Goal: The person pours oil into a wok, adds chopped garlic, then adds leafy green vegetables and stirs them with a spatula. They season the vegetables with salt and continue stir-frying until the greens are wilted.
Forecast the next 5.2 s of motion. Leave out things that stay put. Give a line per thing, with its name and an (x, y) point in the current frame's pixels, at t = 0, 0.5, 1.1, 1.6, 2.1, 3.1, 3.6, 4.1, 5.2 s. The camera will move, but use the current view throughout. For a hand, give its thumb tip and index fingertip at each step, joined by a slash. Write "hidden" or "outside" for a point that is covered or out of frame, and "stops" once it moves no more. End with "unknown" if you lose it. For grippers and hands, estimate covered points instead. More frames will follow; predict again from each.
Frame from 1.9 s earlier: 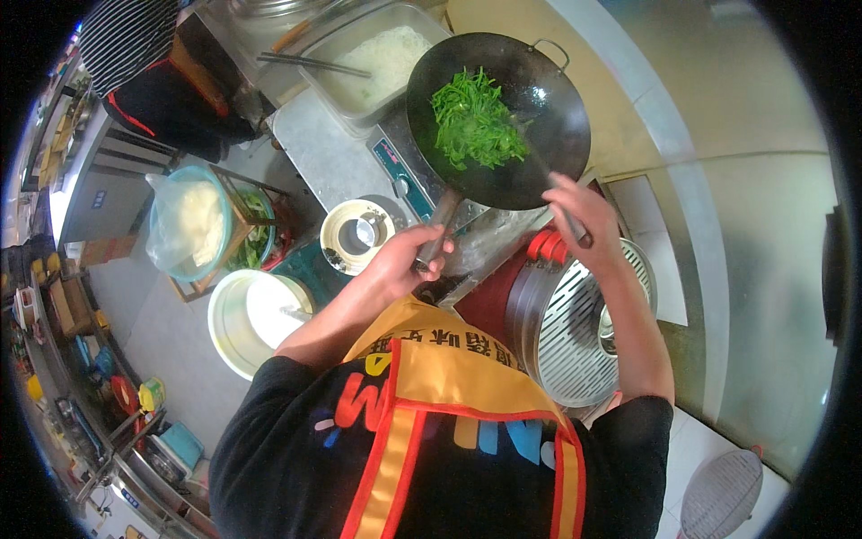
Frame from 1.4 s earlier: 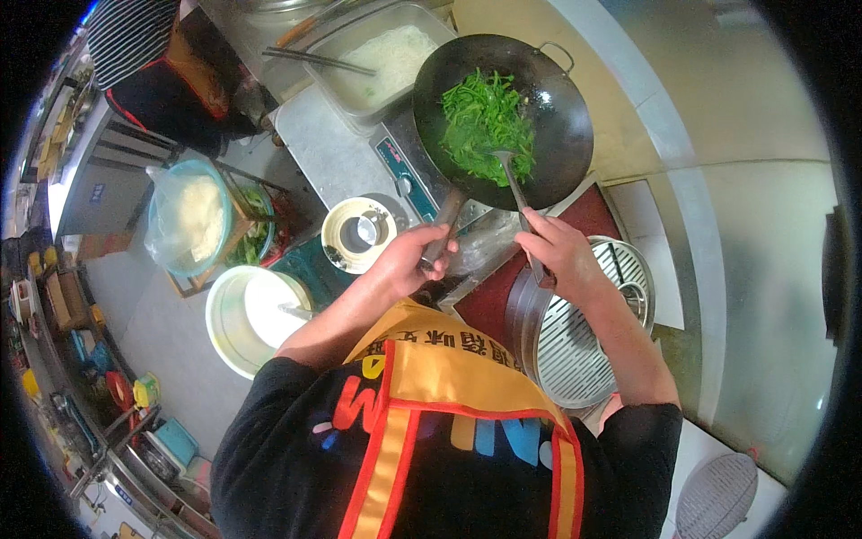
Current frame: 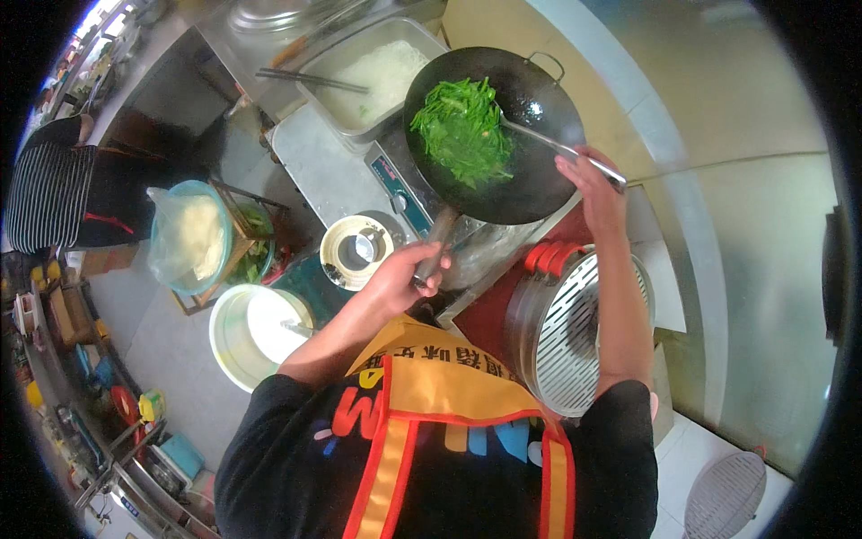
metal spatula: (550, 143) (521, 203) (540, 197) (517, 198) (521, 183) (609, 160) (532, 219) (609, 173) (518, 186)
leafy green vegetables: (463, 131) (491, 128) (484, 142) (474, 143) (487, 128) (493, 135) (462, 151) (490, 124) (497, 129)
right hand: (579, 167)/(575, 157) (527, 250)/(516, 221) (547, 247)/(536, 216) (530, 256)/(518, 222) (524, 236)/(513, 203) (634, 162)/(630, 155) (570, 262)/(563, 244) (641, 180)/(638, 174) (528, 236)/(521, 213)

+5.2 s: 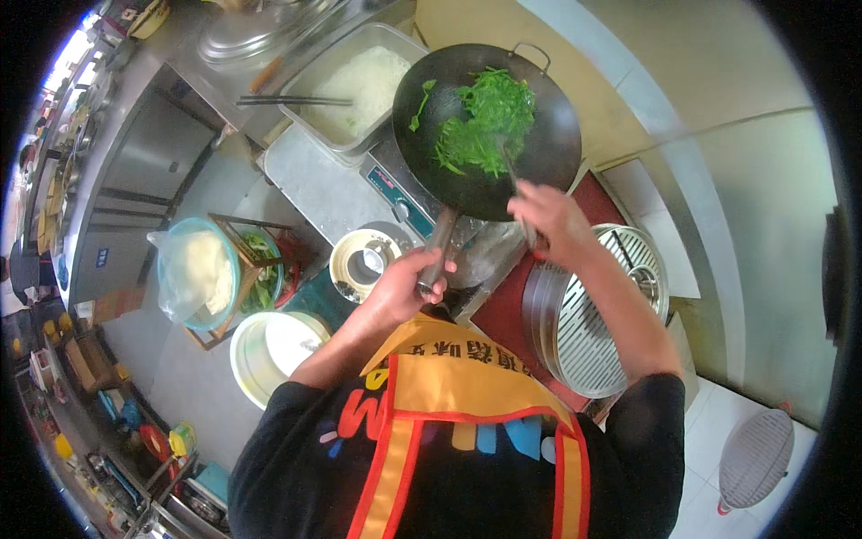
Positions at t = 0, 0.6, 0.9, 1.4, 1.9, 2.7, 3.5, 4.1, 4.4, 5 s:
metal spatula: (515, 182) (517, 171) (513, 194) (485, 204) (501, 208) (573, 156) (202, 410) (145, 434) (96, 380) (51, 297)
leafy green vegetables: (485, 124) (456, 147) (464, 142) (479, 136) (476, 141) (490, 139) (490, 139) (490, 139) (490, 139) hidden
left hand: (433, 250)/(444, 253) (437, 251)/(446, 253) (438, 251)/(447, 255) (440, 251)/(450, 254) (441, 250)/(451, 254) (364, 292)/(371, 282) (234, 424)/(245, 407) (152, 437)/(156, 431) (103, 388)/(106, 385) (55, 305)/(57, 302)
right hand: (532, 229)/(522, 208) (533, 192)/(532, 181) (527, 222)/(525, 209) (504, 232)/(502, 220) (508, 237)/(503, 218) (587, 184)/(585, 172) (265, 409)/(245, 401) (192, 406)/(185, 395) (144, 332)/(143, 326) (79, 210)/(82, 201)

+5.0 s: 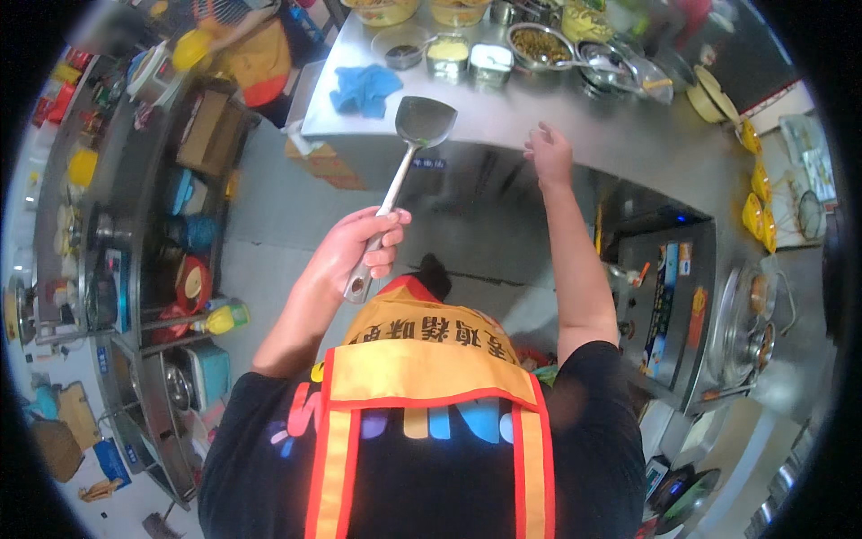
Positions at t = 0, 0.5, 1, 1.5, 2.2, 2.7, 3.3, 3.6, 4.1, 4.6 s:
metal spatula: (396, 186) (429, 69) (436, 72) (431, 90) (430, 95) (429, 97) (430, 98) (431, 109) (352, 264) (314, 485)
small metal seasoning spoon: (496, 62) (502, 73) (503, 61) (463, 58) (461, 66) (456, 62) (464, 66) (462, 64) hidden hidden
left hand: (392, 218)/(404, 221) (425, 89)/(436, 98) (434, 92)/(441, 104) (434, 110)/(444, 116) (434, 109)/(444, 119) (433, 116)/(442, 121) (433, 113)/(443, 121) (437, 130)/(447, 135) (363, 287)/(383, 281) (312, 466)/(309, 455)
right hand: (532, 132)/(538, 123) (514, 82)/(517, 86) (524, 74)/(521, 68) (480, 56)/(478, 56) (483, 61)/(479, 67) (474, 59)/(472, 59) (486, 61)/(481, 66) (487, 64)/(480, 62) (426, 121)/(409, 113) (330, 411)/(299, 441)

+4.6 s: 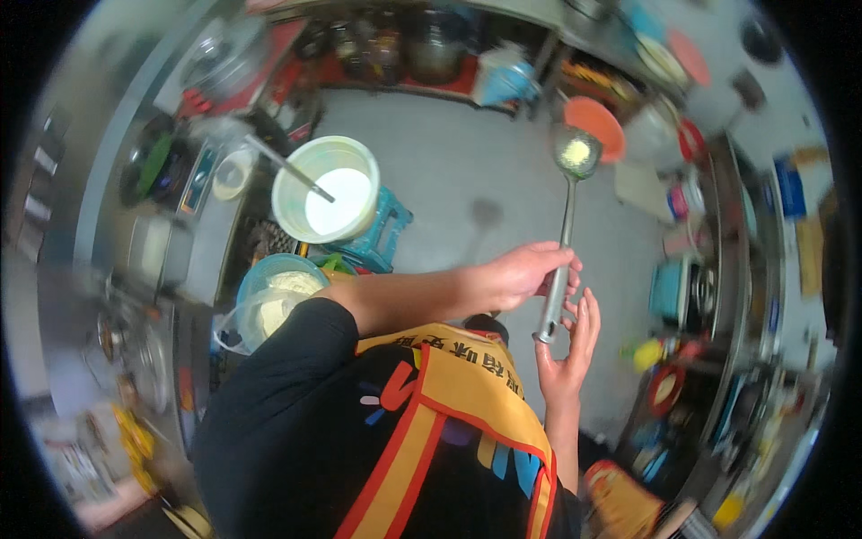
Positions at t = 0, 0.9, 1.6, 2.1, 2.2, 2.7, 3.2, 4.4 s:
metal spatula: (567, 226) (310, 28) (198, 84) (182, 117) (180, 122) (185, 133) (183, 140) (192, 161)
black wok: (148, 159) (148, 159) (148, 159) (148, 159) (148, 159) (148, 159) (148, 159) (164, 141)
leafy green vegetables: (154, 162) (154, 162) (154, 162) (154, 162) (154, 162) (154, 162) (169, 152) (189, 179)
stove control knob: hidden (223, 177) (223, 177) (223, 177) (223, 177) (237, 190) (236, 189) (203, 160)
left hand: (568, 260)/(572, 275) (320, 46)/(328, 45) (240, 114)/(243, 118) (214, 180)/(219, 183) (225, 194)/(230, 201) (246, 197)/(251, 203) (246, 193)/(251, 201) (212, 135)/(214, 135)
right hand: (539, 342)/(581, 305) (340, 5)/(334, 9) (203, 67)/(201, 73) (183, 102)/(183, 106) (180, 106)/(180, 110) (182, 119)/(182, 123) (191, 127)/(187, 131) (189, 139)/(191, 147)

